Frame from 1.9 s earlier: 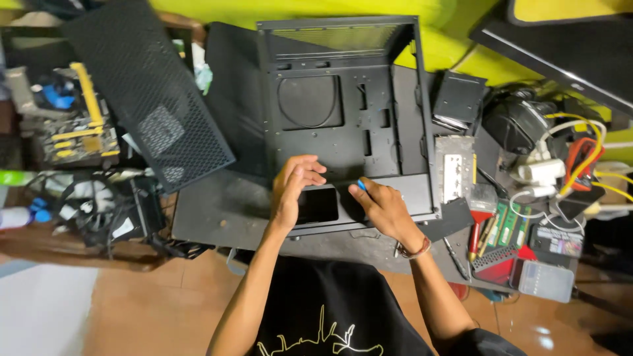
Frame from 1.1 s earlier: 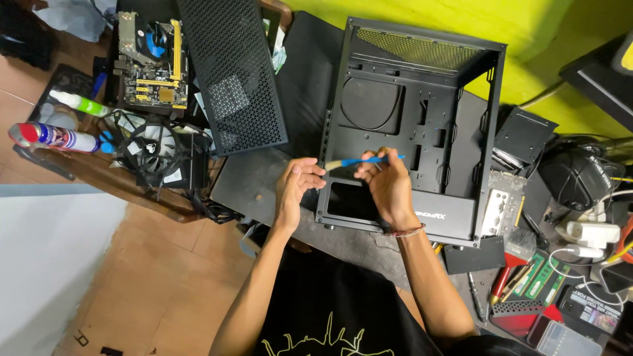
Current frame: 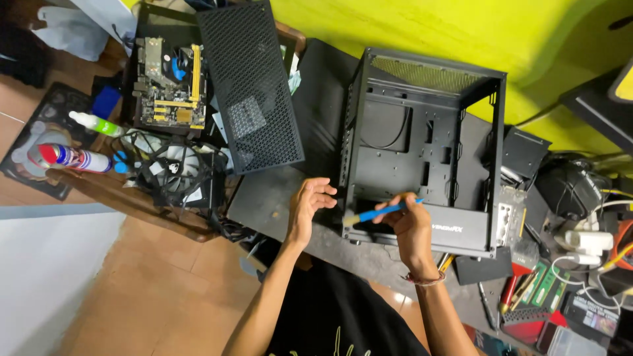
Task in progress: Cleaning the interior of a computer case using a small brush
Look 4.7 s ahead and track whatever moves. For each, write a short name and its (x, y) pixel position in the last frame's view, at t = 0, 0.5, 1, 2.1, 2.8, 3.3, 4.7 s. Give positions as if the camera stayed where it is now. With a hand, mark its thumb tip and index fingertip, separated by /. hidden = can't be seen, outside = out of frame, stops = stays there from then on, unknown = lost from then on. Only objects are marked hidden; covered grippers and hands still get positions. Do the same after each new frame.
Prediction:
small blue-handled brush: (381, 212) (361, 220) (380, 205) (392, 191) (385, 228) (401, 225) (497, 209)
left hand: (307, 182)/(329, 181) (283, 192)/(306, 195) (288, 188)/(309, 190) (353, 150)/(360, 138) (357, 176)/(366, 164) (376, 181)/(383, 166) (464, 205)/(466, 198)
right hand: (414, 197)/(395, 201) (387, 216)/(372, 215) (403, 202)/(391, 202) (409, 194)/(397, 191) (402, 218)/(390, 223) (414, 203)/(409, 217) (461, 215)/(462, 206)

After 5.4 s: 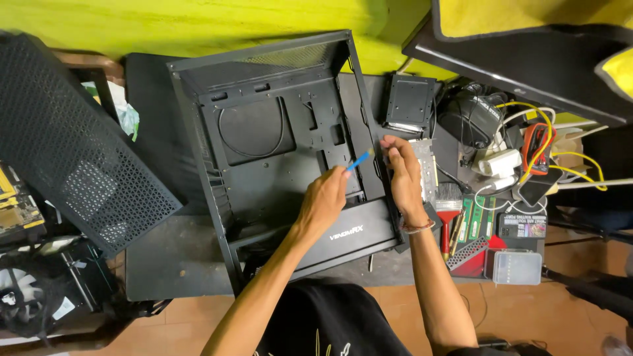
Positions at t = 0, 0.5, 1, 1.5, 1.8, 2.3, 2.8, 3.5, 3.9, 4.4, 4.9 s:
small blue-handled brush: (356, 163) (354, 122) (332, 52) (325, 63) (263, 71) (193, 97) (227, 172) (219, 114) (222, 135) (224, 137) (226, 133)
left hand: (347, 176)/(347, 178) (345, 130)/(347, 146) (326, 70)/(332, 76) (310, 113)/(293, 75) (190, 111)/(155, 89) (151, 124)/(148, 106) (139, 135)/(141, 112) (182, 141)/(180, 133) (171, 144)/(175, 135) stops
right hand: (395, 150)/(386, 138) (397, 118)/(381, 114) (387, 98)/(376, 92) (317, 67)/(311, 73) (263, 81)/(250, 84) (208, 101)/(193, 111) (223, 170)/(239, 170) (236, 122)/(226, 113) (240, 133)/(228, 131) (242, 135)/(228, 131) (244, 129)/(231, 128)

